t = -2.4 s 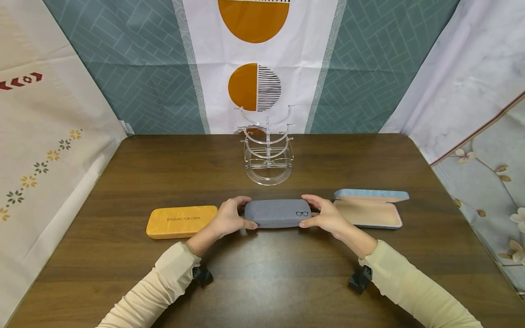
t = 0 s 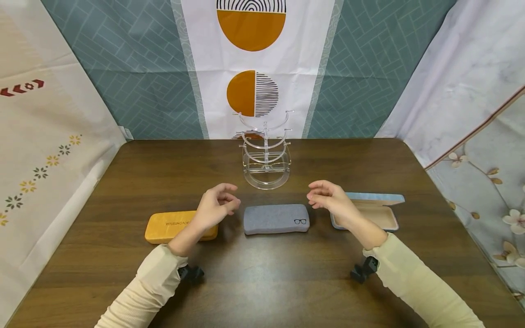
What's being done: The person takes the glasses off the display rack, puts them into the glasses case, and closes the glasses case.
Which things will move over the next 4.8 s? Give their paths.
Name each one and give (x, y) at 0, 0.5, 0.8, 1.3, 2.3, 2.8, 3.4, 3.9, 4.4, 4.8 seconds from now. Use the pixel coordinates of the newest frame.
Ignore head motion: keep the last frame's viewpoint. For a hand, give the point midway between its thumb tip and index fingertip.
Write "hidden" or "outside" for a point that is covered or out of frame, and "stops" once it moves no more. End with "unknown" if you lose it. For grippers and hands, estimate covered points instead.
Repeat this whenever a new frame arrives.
left hand: (236, 196) (234, 186) (233, 180) (232, 166) (230, 154) (237, 152) (242, 155) stops
right hand: (306, 192) (305, 180) (305, 173) (302, 161) (293, 149) (287, 151) stops

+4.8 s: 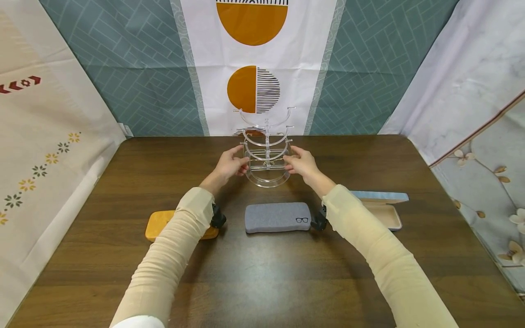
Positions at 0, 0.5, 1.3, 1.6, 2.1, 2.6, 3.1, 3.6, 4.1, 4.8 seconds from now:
gold wire-frame glasses: (267, 165) (267, 165) (267, 171) (267, 173) (268, 178) (268, 183) (268, 189) (269, 196) (269, 201) (270, 210)
left hand: (244, 151) (244, 152) (243, 158) (243, 161) (242, 166) (242, 171) (242, 176) (241, 181) (241, 187) (241, 195)
right hand: (286, 151) (287, 152) (288, 158) (288, 160) (288, 164) (289, 169) (292, 174) (292, 180) (295, 185) (300, 193)

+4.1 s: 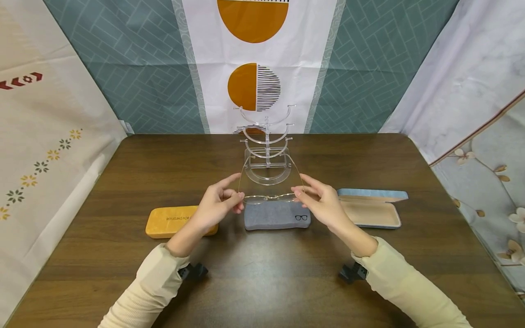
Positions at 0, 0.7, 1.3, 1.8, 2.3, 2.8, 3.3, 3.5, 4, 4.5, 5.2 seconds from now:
left hand: (241, 184) (241, 192) (241, 193) (240, 193) (240, 194) (240, 194) (240, 194) (240, 194) (241, 194) (241, 197) (242, 199)
right hand: (295, 182) (299, 191) (298, 193) (295, 196) (293, 198) (291, 201) (292, 204) (292, 203) (297, 201) stops

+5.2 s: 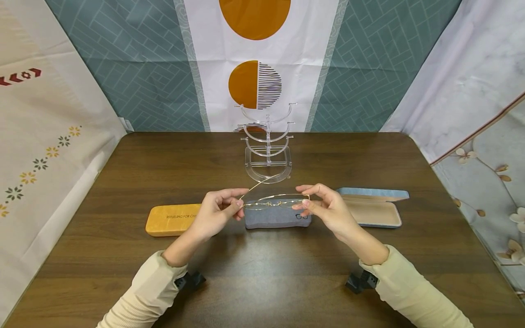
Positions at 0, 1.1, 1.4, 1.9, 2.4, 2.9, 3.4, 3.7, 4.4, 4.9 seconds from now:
gold wire-frame glasses: (272, 204) (272, 204) (273, 204) (275, 203) (277, 203) (281, 204) (282, 204) (282, 204) (287, 204) (290, 201)
left hand: (243, 198) (243, 201) (244, 202) (245, 199) (246, 203) (249, 202) (259, 208) (261, 209) (263, 209) (265, 206)

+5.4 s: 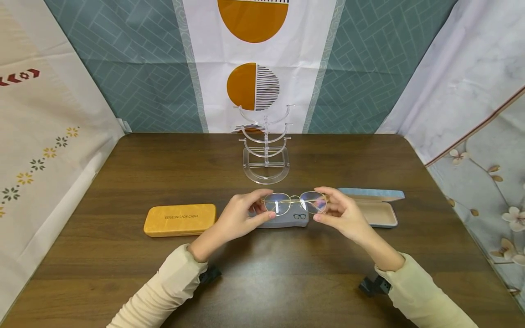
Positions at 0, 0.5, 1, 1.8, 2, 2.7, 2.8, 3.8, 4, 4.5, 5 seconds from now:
gold wire-frame glasses: (295, 200) (304, 202) (319, 204) (336, 204) (340, 204) (349, 204) (352, 204) (361, 205) (364, 205) (363, 209) (363, 210)
left hand: (271, 205) (281, 207) (294, 208) (314, 207) (318, 207) (327, 206) (328, 206) (336, 209) stops
right hand: (313, 204) (323, 206) (337, 208) (357, 209) (363, 209) (369, 211) (371, 211) (381, 212) stops

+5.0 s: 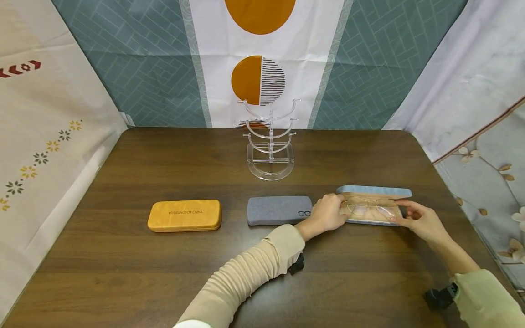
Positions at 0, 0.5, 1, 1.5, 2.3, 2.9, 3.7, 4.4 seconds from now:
left hand: (345, 210) (344, 213) (347, 208) (342, 197) (345, 186) (347, 190) (353, 193) (353, 197)
right hand: (392, 211) (388, 211) (391, 211) (404, 202) (402, 188) (400, 195) (396, 193) (395, 198)

